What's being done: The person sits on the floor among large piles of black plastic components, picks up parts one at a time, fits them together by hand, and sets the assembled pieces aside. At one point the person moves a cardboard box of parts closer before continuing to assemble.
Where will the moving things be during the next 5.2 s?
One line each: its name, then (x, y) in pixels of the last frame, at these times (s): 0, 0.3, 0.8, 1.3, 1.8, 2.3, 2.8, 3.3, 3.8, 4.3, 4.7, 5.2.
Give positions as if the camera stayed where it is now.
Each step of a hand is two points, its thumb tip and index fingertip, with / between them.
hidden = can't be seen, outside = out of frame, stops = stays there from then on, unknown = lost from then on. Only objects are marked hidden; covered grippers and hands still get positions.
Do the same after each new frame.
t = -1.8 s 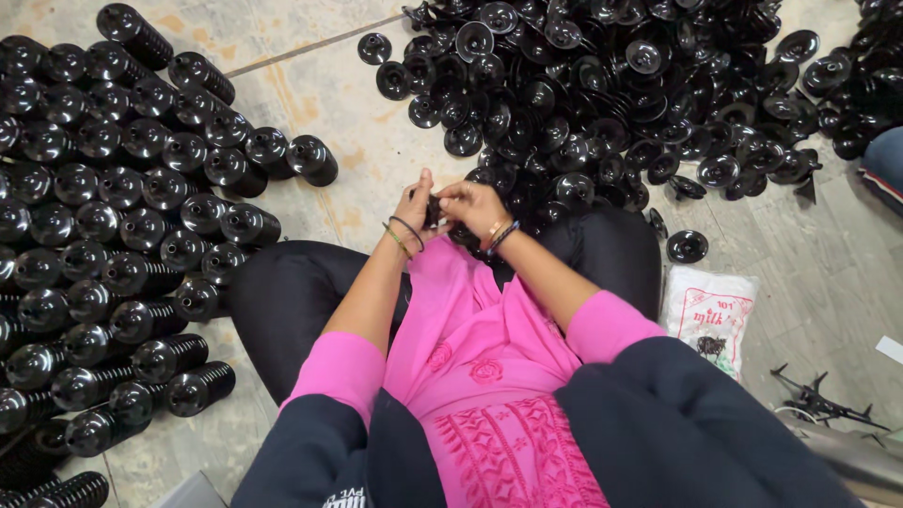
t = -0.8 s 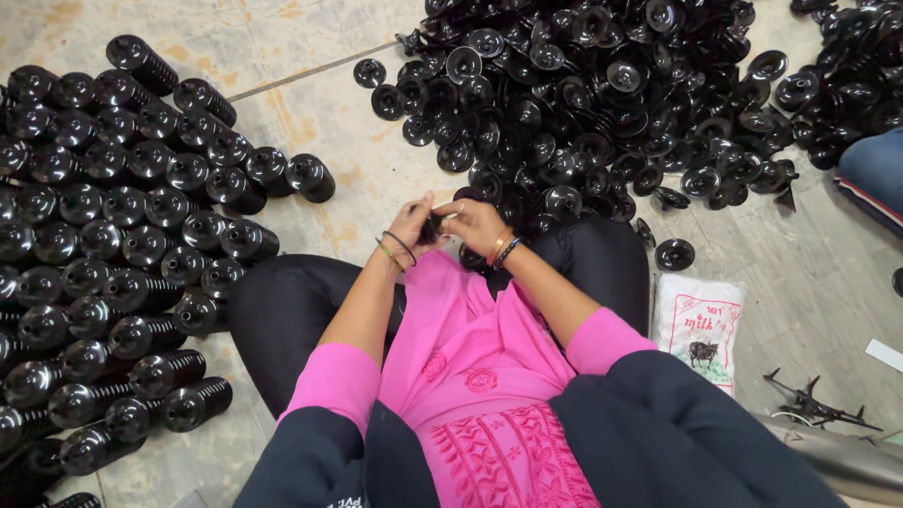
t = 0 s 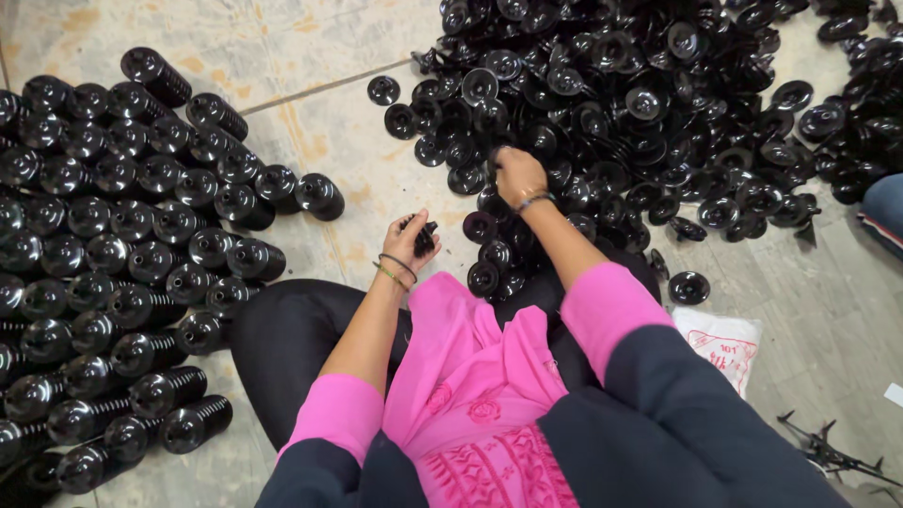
stack of black plastic discs: (420, 234) (439, 242) (435, 244) (433, 248) (436, 243) (425, 230) (433, 241) (411, 241) (413, 246) (440, 234) (438, 238) (403, 242)
left hand: (424, 210)/(421, 216) (439, 219)/(438, 219) (452, 233)/(437, 223) (446, 225)/(438, 223) (453, 232)/(437, 219) (431, 215)/(417, 205) (439, 222)/(433, 214) (422, 214)/(404, 218) (421, 215)/(414, 221) (424, 216)/(427, 212) (395, 202)/(421, 202) (417, 206)/(371, 228)
right hand: (493, 161)/(486, 152) (460, 224)/(460, 225) (458, 229)/(461, 216) (455, 240)/(446, 229) (492, 178)/(502, 173) (472, 199)/(487, 175) (458, 232)/(458, 221) (443, 315)/(437, 283) (467, 281)/(469, 266) (454, 233)/(454, 209) (457, 234)/(449, 210) (394, 253)/(405, 210)

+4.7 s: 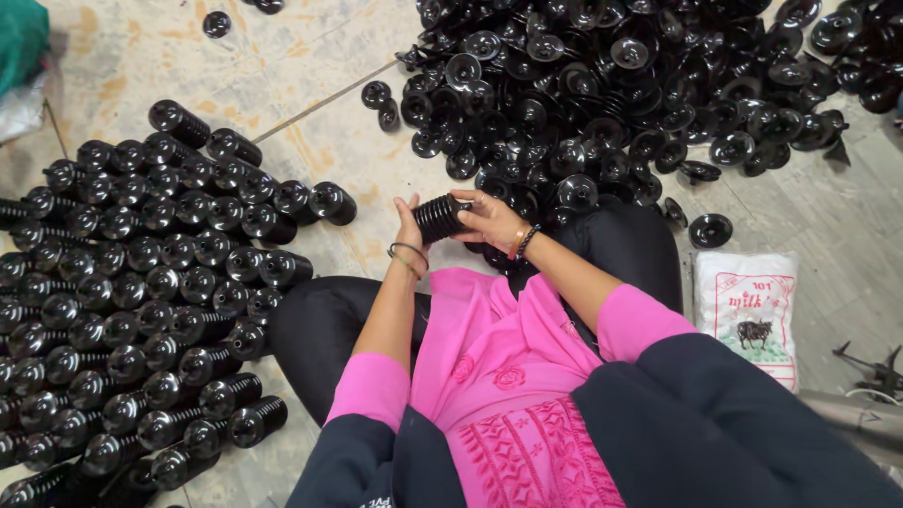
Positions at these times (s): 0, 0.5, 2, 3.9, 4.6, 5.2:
stack of black plastic discs: (439, 219) (410, 227) (343, 218) stops
left hand: (396, 193)/(423, 190) (418, 194)/(381, 223) (307, 289)/(299, 285) (465, 415)/(472, 391) (521, 261)/(538, 219) (445, 224)/(454, 231)
right hand: (456, 212)/(446, 191) (402, 240)/(407, 200) (540, 239)/(532, 233) (712, 270)/(741, 234) (551, 191)/(587, 146) (479, 248)/(467, 223)

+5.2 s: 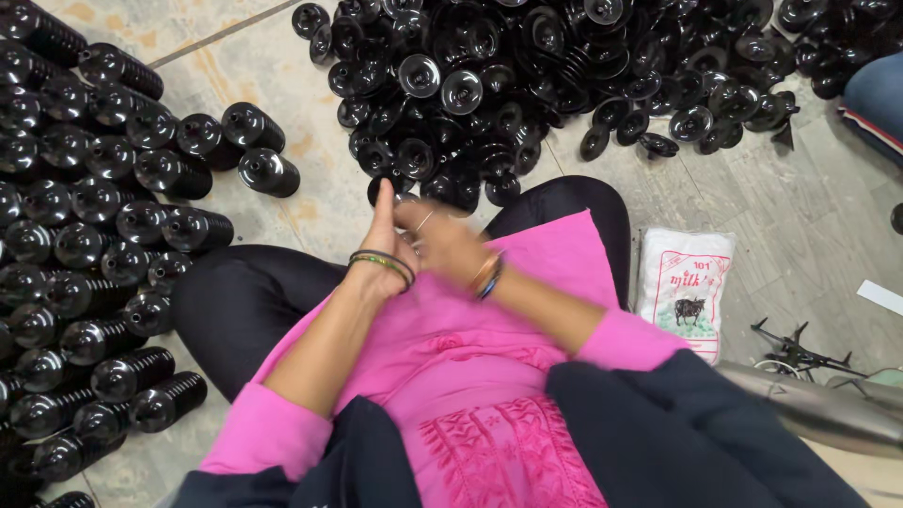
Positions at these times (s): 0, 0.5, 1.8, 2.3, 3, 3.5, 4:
stack of black plastic discs: hidden hidden (375, 189) (374, 197) (376, 200) (392, 201) (372, 196)
left hand: (388, 189)/(399, 196) (333, 162)/(370, 169) (390, 175)/(378, 167) (361, 155)/(369, 170) (368, 162)/(373, 175) (408, 190)/(403, 177) (372, 166)/(367, 170)
right hand: (425, 221)/(412, 192) (465, 181)/(467, 169) (424, 134)/(427, 113) (467, 155)/(472, 121) (437, 134)/(446, 123) (410, 188)/(406, 184) (436, 126)/(448, 122)

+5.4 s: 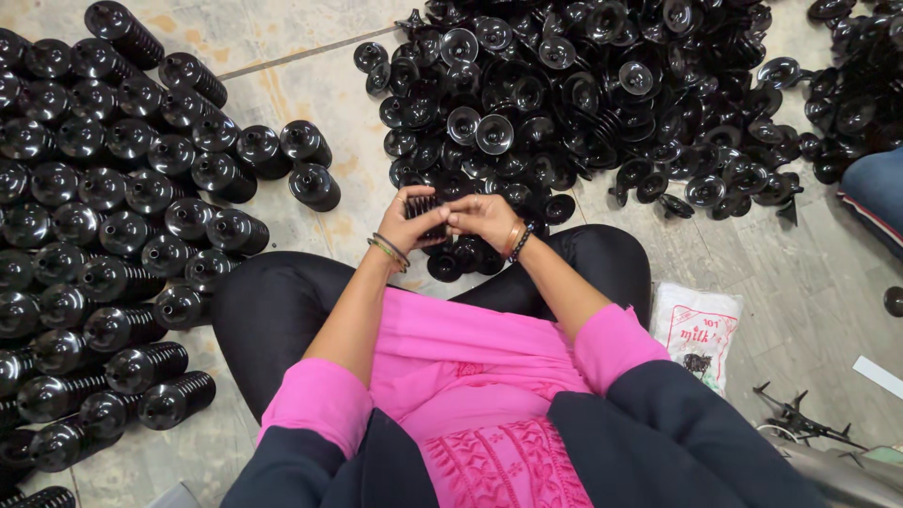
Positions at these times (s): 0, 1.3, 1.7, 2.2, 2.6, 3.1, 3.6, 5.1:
stack of black plastic discs: (425, 216) (428, 210) (418, 203) (424, 201) (415, 198) (422, 204) (365, 218) (321, 208)
black plastic disc: hidden (461, 135) (461, 135) (461, 135) (469, 137) (446, 196) hidden hidden
left hand: (442, 212)/(431, 196) (439, 201)/(422, 188) (417, 186)/(401, 185) (434, 194)/(415, 183) (409, 178)/(401, 177) (388, 176)/(416, 175) (314, 193)/(366, 201) (424, 252)/(404, 236)
right hand: (449, 211)/(442, 206) (447, 182)/(445, 180) (437, 185)/(445, 179) (446, 158)/(446, 150) (473, 142)/(480, 121) (452, 207)/(444, 177) (349, 219)/(351, 200) (448, 278)/(434, 256)

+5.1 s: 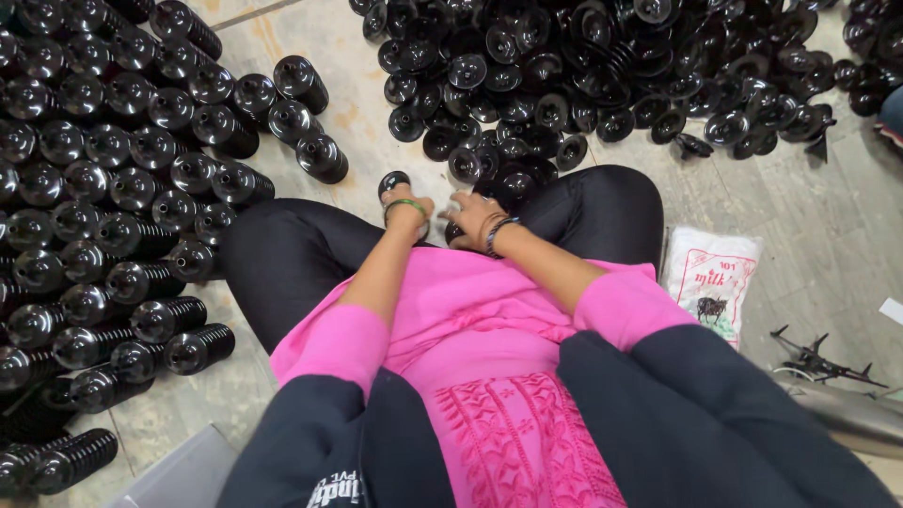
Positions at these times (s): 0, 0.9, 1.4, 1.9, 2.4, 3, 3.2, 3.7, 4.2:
stack of black plastic discs: (395, 188) (439, 140) (435, 197) (429, 169) (421, 169) (436, 172) (432, 175) (438, 175) (417, 170)
left hand: (429, 201)/(409, 185) (448, 122)/(443, 150) (454, 181)/(438, 182) (422, 135)/(429, 157) (425, 139)/(420, 146) (419, 129)/(446, 141) (419, 130)/(437, 137) (433, 138)/(439, 139) (425, 134)/(413, 140)
right hand: (454, 225)/(439, 203) (481, 148)/(483, 134) (438, 190)/(433, 195) (439, 159)/(444, 155) (441, 137)/(442, 120) (456, 174)/(449, 160) (449, 180)/(444, 171) (451, 172)/(447, 165) (453, 125)/(455, 111)

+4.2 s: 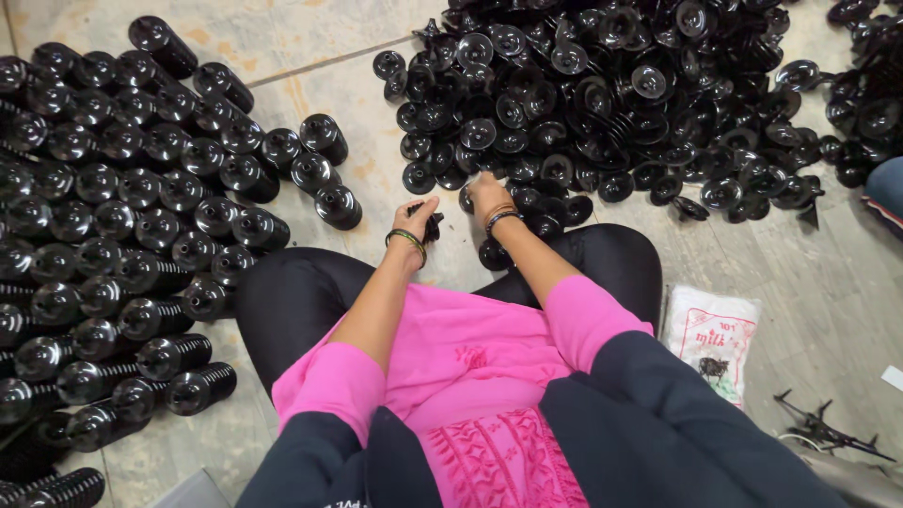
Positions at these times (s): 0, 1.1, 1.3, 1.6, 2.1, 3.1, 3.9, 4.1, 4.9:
stack of black plastic discs: (427, 223) (392, 203) (413, 205) (445, 216) (426, 211) (447, 203) (431, 202) (435, 203) (450, 208)
left hand: (438, 191)/(425, 195) (393, 174)/(380, 181) (421, 181)/(408, 184) (457, 201)/(446, 194) (441, 195)/(423, 195) (436, 183)/(439, 180) (445, 190)/(427, 185) (447, 189)/(429, 185) (469, 210)/(451, 187)
right hand: (464, 183)/(467, 171) (408, 186)/(402, 179) (444, 192)/(442, 187) (461, 205)/(457, 203) (496, 159)/(501, 122) (473, 207)/(470, 176) (526, 140)/(549, 94) (527, 125)/(553, 87) (483, 202)/(467, 212)

